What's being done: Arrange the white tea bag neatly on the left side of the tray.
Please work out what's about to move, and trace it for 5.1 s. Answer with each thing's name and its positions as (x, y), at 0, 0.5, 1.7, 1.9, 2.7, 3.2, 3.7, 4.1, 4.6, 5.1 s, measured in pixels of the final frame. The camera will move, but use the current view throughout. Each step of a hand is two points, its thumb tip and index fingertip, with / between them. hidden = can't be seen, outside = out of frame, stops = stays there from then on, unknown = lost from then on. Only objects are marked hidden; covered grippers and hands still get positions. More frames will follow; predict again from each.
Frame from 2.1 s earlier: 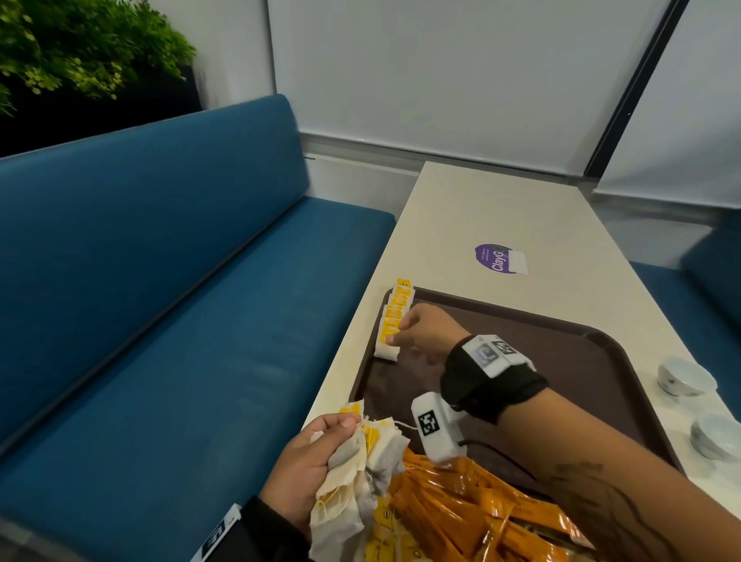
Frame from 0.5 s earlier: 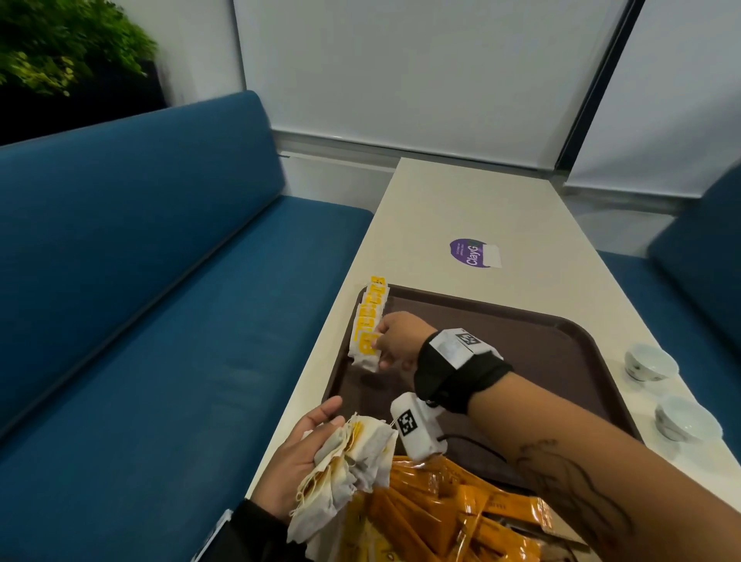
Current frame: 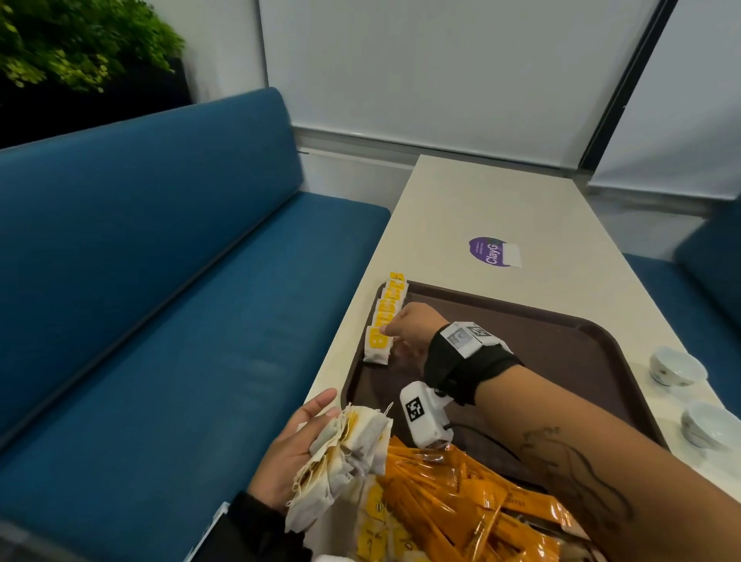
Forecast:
bunch of white tea bags: (342, 461) (382, 463) (392, 460) (382, 452) (371, 450) (363, 448) (405, 436) (377, 438) (336, 431) (341, 434)
white tea bag with yellow tag: hidden hidden (428, 396) (425, 375) (375, 351) stops
white tea bag with yellow tag: hidden hidden (390, 514) (377, 507) (366, 506) (357, 505) (404, 523) (382, 530) (363, 501) (365, 406)
left hand: (339, 414)/(343, 392) (377, 417)/(379, 398) (392, 414)/(416, 413) (378, 406)/(402, 412) unknown
right hand: (379, 328)/(387, 335) (392, 414)/(400, 426) (430, 390)/(425, 404) (422, 362)/(416, 378) (380, 356)/(383, 349) (412, 430)/(419, 415) (390, 530)/(411, 526) (382, 527)/(405, 542) (359, 486)/(374, 485) (369, 395)/(372, 396)

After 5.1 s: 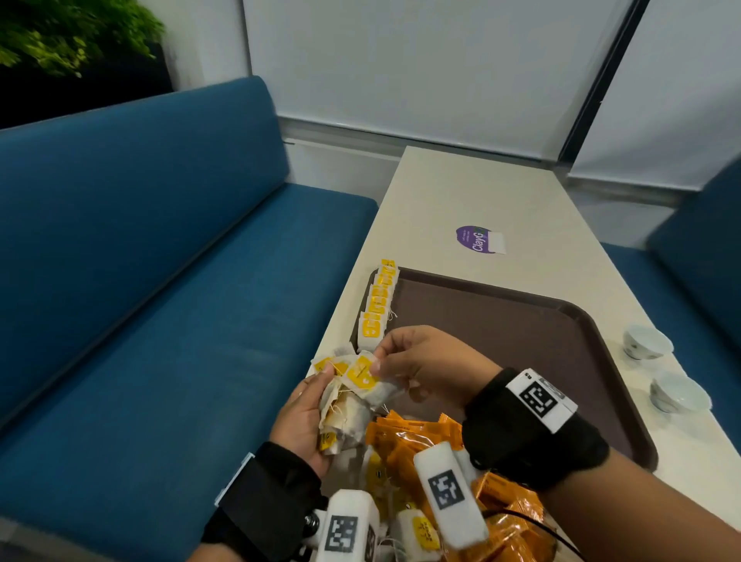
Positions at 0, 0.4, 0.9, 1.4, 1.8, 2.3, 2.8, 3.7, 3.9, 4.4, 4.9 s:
bunch of white tea bags: (342, 408) (341, 397) (341, 392) (346, 389) (336, 390) (331, 403) (339, 405) (366, 426) (345, 424) (308, 424) (316, 419)
white tea bag with yellow tag: (366, 378) (383, 380) (393, 395) (384, 404) (406, 388) (370, 354) (368, 343) (368, 343) (368, 343) hidden hidden
white tea bag with yellow tag: hidden hidden hidden hidden hidden hidden hidden (394, 405) (398, 371) (365, 351) (364, 347)
white tea bag with yellow tag: hidden hidden hidden hidden hidden hidden hidden (356, 382) (332, 385) (292, 382) (304, 375)
left hand: (334, 363)/(353, 357) (332, 358)/(356, 352) (330, 356)/(339, 363) (337, 351)/(344, 361) (321, 351)/(334, 348) (316, 364)/(331, 363) (328, 369)/(343, 368) (363, 385)/(371, 386) (338, 384)/(346, 390) (298, 381)/(308, 386) (311, 376)/(320, 379)
right hand: (369, 368)/(372, 368) (385, 370)/(369, 359) (396, 388)/(380, 374) (388, 415)/(370, 391) (401, 392)/(394, 357) (387, 350)/(381, 351) (368, 320)/(372, 329) (395, 406)/(398, 399) (405, 372)/(404, 369) (372, 360)/(380, 358) (366, 355)/(377, 357)

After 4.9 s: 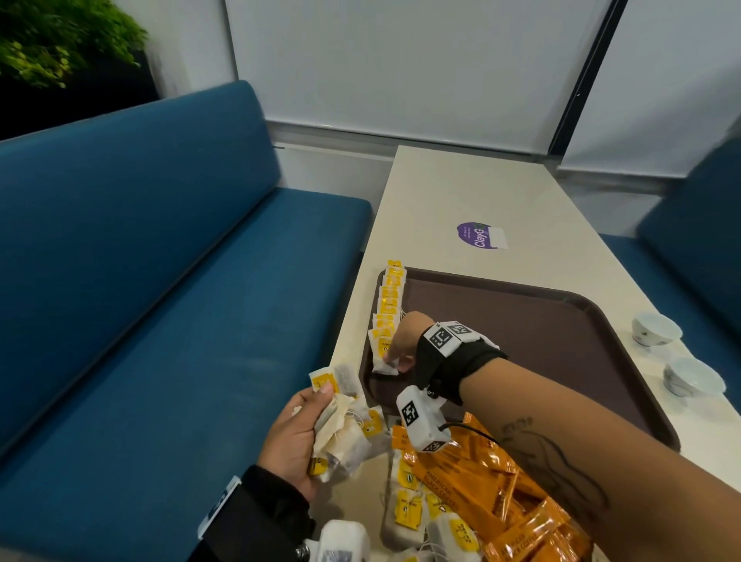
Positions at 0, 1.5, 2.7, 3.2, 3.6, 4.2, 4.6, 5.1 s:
bunch of white tea bags: (343, 426) (365, 455) (346, 449) (354, 441) (348, 441) (346, 448) (356, 445) (351, 439)
white tea bag with yellow tag: (383, 350) (401, 352) (379, 360) (379, 360) (379, 360) hidden hidden hidden
white tea bag with yellow tag: (326, 382) (381, 410) (361, 407) (370, 387) (395, 369) (380, 365) stops
left hand: (335, 383)/(343, 386) (369, 410)/(371, 399) (347, 406)/(349, 396) (354, 392)/(354, 383) (346, 393)/(348, 387) (345, 397)/(349, 393) (353, 386)/(358, 387) (350, 384)/(350, 386)
right hand: (383, 358)/(394, 359) (406, 350)/(400, 340) (375, 342)/(390, 346) (371, 384)/(382, 382) (394, 360)/(394, 360) (386, 358)/(389, 352) (372, 389)/(378, 389) (366, 464)/(372, 428)

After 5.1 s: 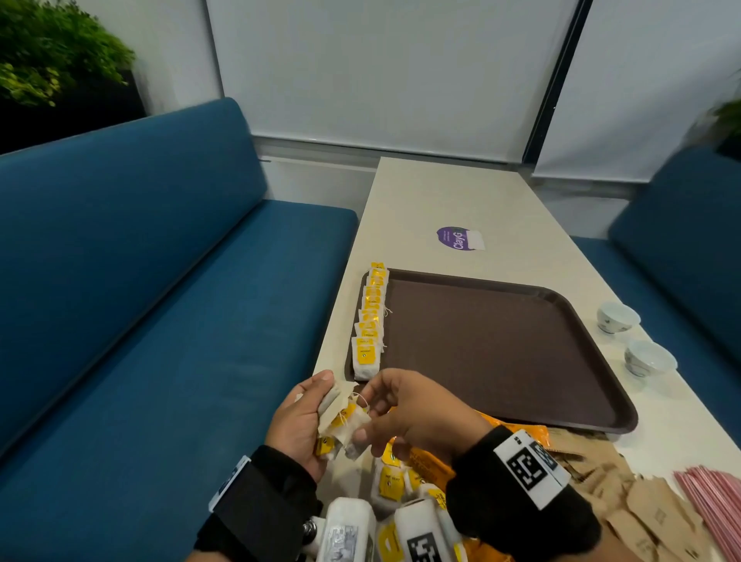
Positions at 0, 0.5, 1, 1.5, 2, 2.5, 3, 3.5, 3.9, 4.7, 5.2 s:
bunch of white tea bags: (337, 421) (339, 419) (318, 420) (309, 438) (307, 432) (341, 419) (389, 411) (404, 411) (399, 413) (383, 402) (377, 376)
white tea bag with yellow tag: (351, 418) (353, 417) (370, 401) (370, 366) (369, 368) (366, 364) (372, 348) stops
white tea bag with yellow tag: hidden hidden hidden hidden hidden hidden (403, 390) (433, 377) (427, 375) (408, 346) (424, 275)
left hand: (335, 371)/(335, 373) (336, 373)/(337, 376) (316, 375)/(319, 376) (308, 386)/(312, 386) (308, 380)/(308, 384) (338, 366)/(344, 366) (388, 354)/(389, 356) (407, 364)/(406, 358) (400, 362)/(410, 358) (402, 360)/(408, 345) (391, 341)/(393, 335)
right hand: (350, 436)/(355, 406) (356, 429)/(360, 409) (381, 412)/(390, 405) (380, 368)/(383, 367) (369, 376)/(382, 355) (382, 356)/(368, 345) (398, 368)/(414, 373) (429, 344)/(429, 345) (452, 365)/(424, 355) (412, 343)/(410, 339) (427, 273)/(428, 274)

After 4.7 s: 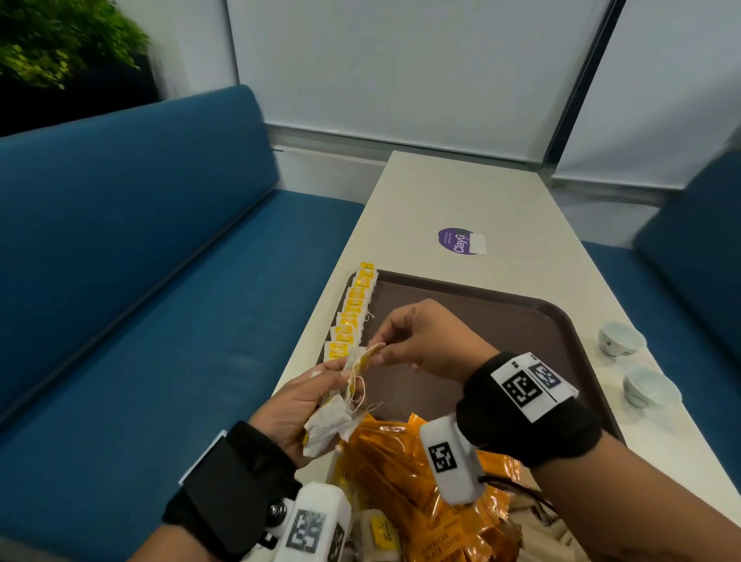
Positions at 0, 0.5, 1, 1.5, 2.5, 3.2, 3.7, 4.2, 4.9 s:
bunch of white tea bags: (331, 419) (334, 389) (318, 393) (325, 393) (327, 405) (308, 400) (324, 395) (345, 426) (347, 410)
white tea bag with yellow tag: (361, 362) (407, 280) (389, 277) (380, 269) (380, 268) hidden hidden hidden hidden
white tea bag with yellow tag: hidden (350, 354) (337, 358) (342, 356) (391, 279) (383, 279) stops
white tea bag with yellow tag: hidden hidden hidden hidden hidden hidden hidden (347, 410) (364, 366)
left hand: (356, 376)/(368, 359) (352, 352)/(359, 346) (335, 359)/(344, 351) (342, 361)/(347, 350) (342, 346)/(356, 348) (318, 349)/(334, 348) (332, 344)/(341, 342) (347, 365)/(350, 360) (347, 358)/(361, 364)
right hand: (372, 357)/(371, 352) (414, 278)/(413, 279) (400, 275)/(401, 274) (386, 269)/(385, 262) (401, 281)/(401, 282) (391, 271)/(390, 272) (355, 323)/(360, 323) (334, 407)/(347, 390) (362, 367)/(364, 372)

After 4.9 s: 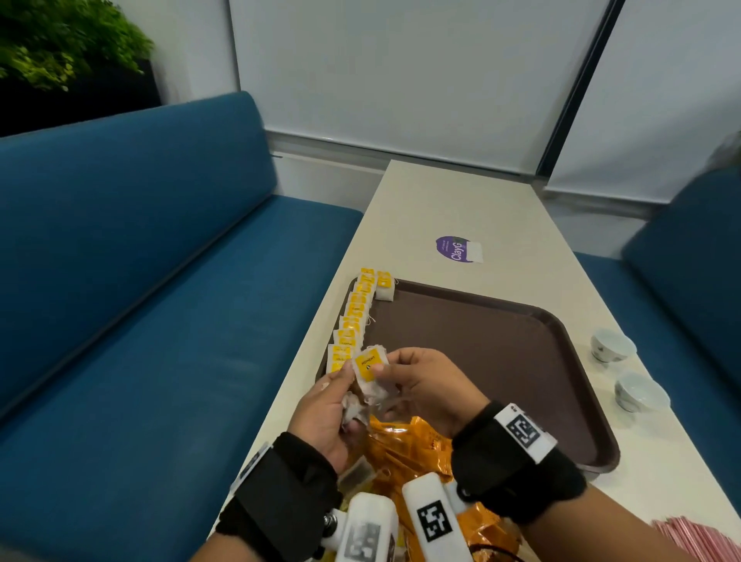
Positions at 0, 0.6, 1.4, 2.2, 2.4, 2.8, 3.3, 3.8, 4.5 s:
bunch of white tea bags: (353, 411) (329, 396) (349, 387) (361, 436) (363, 436) hidden hidden hidden hidden
white tea bag with yellow tag: (370, 369) (388, 294) (385, 290) (385, 290) (385, 290) (385, 290) hidden hidden hidden
white tea bag with yellow tag: hidden hidden hidden (378, 425) (379, 428) (392, 328) (386, 300) (382, 295) (384, 294)
white tea bag with yellow tag: hidden hidden hidden hidden hidden (338, 420) (333, 389) (348, 393) (400, 382)
left hand: (353, 361)/(366, 367) (342, 360)/(343, 353) (344, 355)/(351, 343) (374, 419)/(374, 394) (378, 419)/(379, 401) (364, 390)/(367, 384) (332, 388)/(354, 361) (353, 413)/(357, 369) (403, 404)/(378, 350)
right hand: (369, 370)/(370, 375) (388, 290)/(399, 286) (362, 355)/(367, 347) (387, 430)/(367, 408) (382, 426)/(374, 410) (401, 329)/(407, 328) (388, 293)/(388, 294) (387, 283)/(392, 283) (407, 403)/(415, 394)

